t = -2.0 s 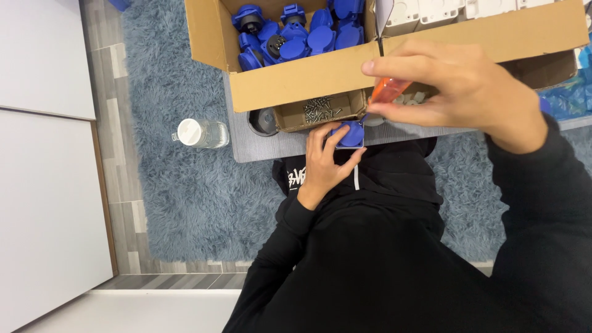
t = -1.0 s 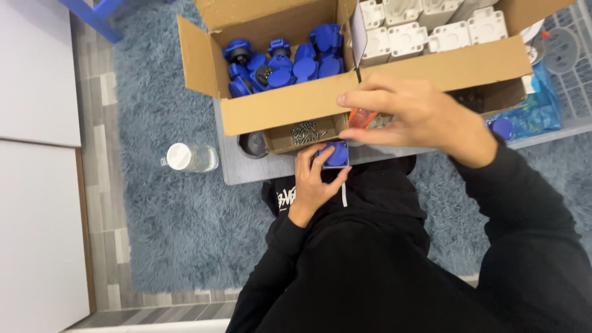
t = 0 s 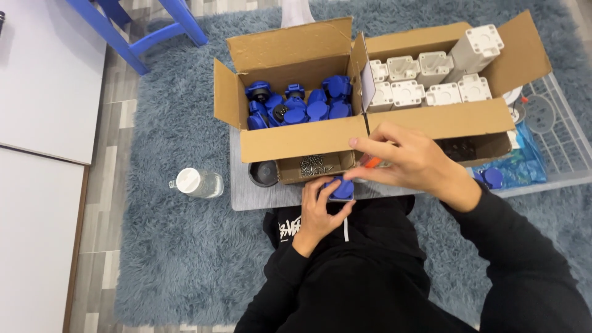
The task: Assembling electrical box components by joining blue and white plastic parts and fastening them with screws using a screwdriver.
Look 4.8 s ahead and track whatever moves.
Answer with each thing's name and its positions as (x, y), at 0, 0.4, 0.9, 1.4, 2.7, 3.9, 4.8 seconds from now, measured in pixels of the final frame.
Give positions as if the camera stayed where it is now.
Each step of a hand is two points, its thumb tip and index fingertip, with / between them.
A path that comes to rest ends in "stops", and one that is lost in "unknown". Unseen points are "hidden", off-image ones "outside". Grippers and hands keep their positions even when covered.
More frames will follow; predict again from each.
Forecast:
right hand: (352, 167)/(349, 141) (376, 169)/(353, 150) (354, 163)/(352, 138) (369, 167)/(351, 142) (353, 152)/(364, 126) (390, 175)/(369, 150) (382, 183)/(362, 162)

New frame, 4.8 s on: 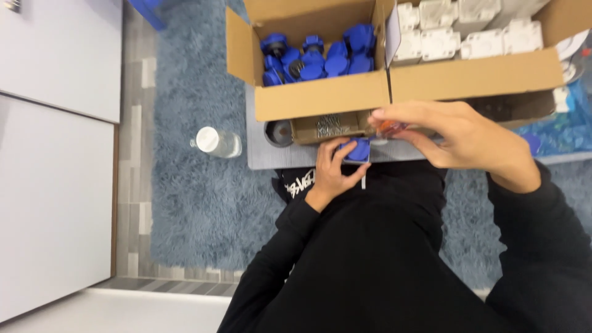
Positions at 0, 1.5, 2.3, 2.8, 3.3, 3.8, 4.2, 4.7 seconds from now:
orange-handled screwdriver: (387, 128) (399, 120) (382, 111) (419, 122) (380, 123) (375, 114) (392, 121) (420, 135)
left hand: (368, 162)/(353, 141) (364, 155)/(348, 137) (364, 158)/(353, 137) (361, 159)/(351, 139) (363, 158)/(355, 135) (356, 161)/(351, 141) (363, 162)/(347, 143) (333, 145)/(324, 128)
right hand: (402, 139)/(381, 113) (399, 127)/(383, 102) (382, 119)/(387, 83) (408, 129)/(466, 91) (373, 129)/(386, 117) (369, 116)/(391, 108) (395, 125)/(422, 121) (439, 137)/(468, 140)

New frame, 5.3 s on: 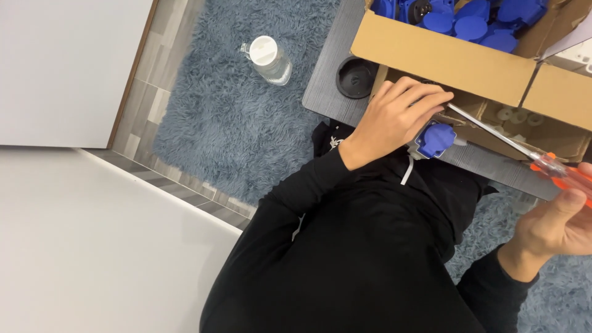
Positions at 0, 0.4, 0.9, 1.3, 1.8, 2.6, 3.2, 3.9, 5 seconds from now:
orange-handled screwdriver: (542, 163) (556, 177) (573, 191) (577, 194) (590, 188) (573, 116) (559, 103) (559, 114) (555, 107)
small silver screw: (447, 106) (449, 114) (439, 118) (437, 123) (449, 144) (489, 134) hidden hidden hidden
left hand: (437, 111)/(449, 93) (442, 120)/(451, 105) (436, 125)/(441, 105) (436, 129)/(444, 116) (439, 150)/(447, 141) (442, 156)/(451, 131) (440, 151)/(447, 128) (444, 147)/(451, 125) (439, 152)/(446, 128)
right hand: (576, 191)/(589, 169) outside outside outside outside (556, 110)/outside (536, 89)/outside (548, 123)/(588, 59) (543, 128)/(591, 53)

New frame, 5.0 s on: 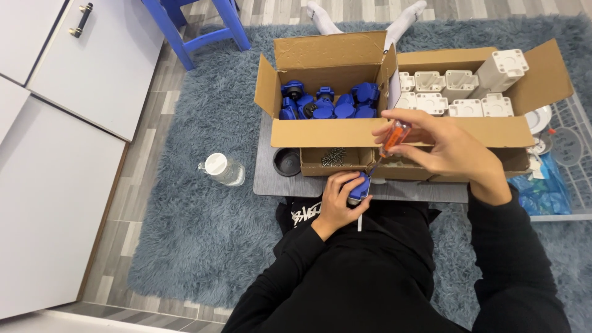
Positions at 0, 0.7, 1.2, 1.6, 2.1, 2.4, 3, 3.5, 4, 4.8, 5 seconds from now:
orange-handled screwdriver: (390, 143) (396, 149) (394, 149) (394, 152) (395, 156) (393, 151) (396, 151) (393, 153) (392, 158) (397, 156) (399, 155)
right hand: (396, 156)/(383, 113) (379, 142)/(388, 122) (393, 159)/(385, 124) (367, 151)/(385, 126) (403, 166)/(381, 133) (383, 154)/(382, 126) (393, 162)/(382, 129) (384, 159)/(383, 128) (369, 163)/(379, 136) (371, 152)/(385, 133) (361, 160)/(387, 133)

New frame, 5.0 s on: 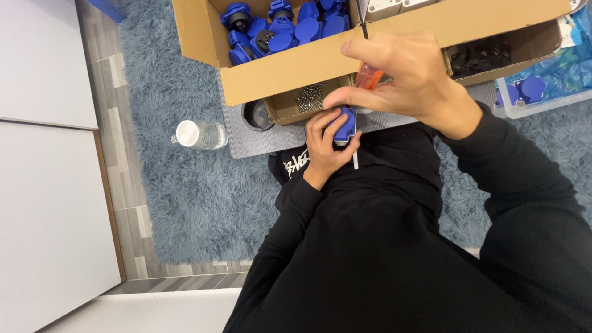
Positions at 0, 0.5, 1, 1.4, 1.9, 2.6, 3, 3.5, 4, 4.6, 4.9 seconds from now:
orange-handled screwdriver: (368, 80) (366, 96) (368, 82) (364, 82) (373, 84) (362, 82) (347, 83) (384, 89) (418, 101) stops
small silver screw: hidden hidden hidden hidden hidden hidden hidden hidden (309, 111) (312, 123) (313, 128)
left hand: (358, 131)/(344, 115) (358, 131)/(343, 115) (358, 131)/(344, 115) (357, 131)/(342, 114) (356, 129)/(344, 113) (349, 138)/(342, 113) (351, 136)/(339, 117) (348, 133)/(328, 123) (313, 126)/(300, 107) (313, 131)/(311, 120) (313, 135)/(311, 124)
right hand: (323, 96)/(347, 51) (378, 102)/(352, 87) (328, 85)/(347, 52) (355, 96)/(350, 50) (369, 85)/(375, 38) (363, 88)/(377, 73) (341, 91)/(357, 76) (403, 89)/(429, 84) (453, 93)/(480, 85) (458, 92)/(483, 80) (456, 97)/(487, 79)

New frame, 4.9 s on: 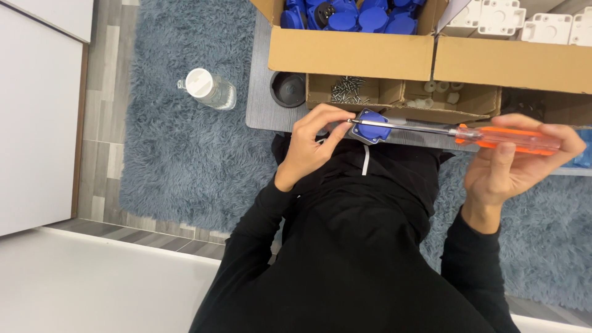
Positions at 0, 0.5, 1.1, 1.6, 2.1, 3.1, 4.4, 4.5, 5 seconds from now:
orange-handled screwdriver: (467, 134) (479, 126) (456, 88) (438, 88) (435, 80) (431, 87) (436, 91) (432, 91) (434, 86)
small silver screw: (352, 121) (371, 142) (392, 121) (393, 121) hidden hidden hidden hidden hidden
left hand: (349, 128)/(352, 117) (366, 149)/(371, 140) (371, 146)/(368, 125) (383, 146)/(381, 123) (381, 142)/(381, 123) stops
right hand: (506, 139)/(545, 132) (501, 134)/outside (456, 77)/(514, 39) (430, 100)/(475, 42) (414, 69)/(460, 30) (411, 91)/(438, 45) (450, 104)/(444, 45) (434, 104)/(435, 50) (398, 72)/(447, 30)

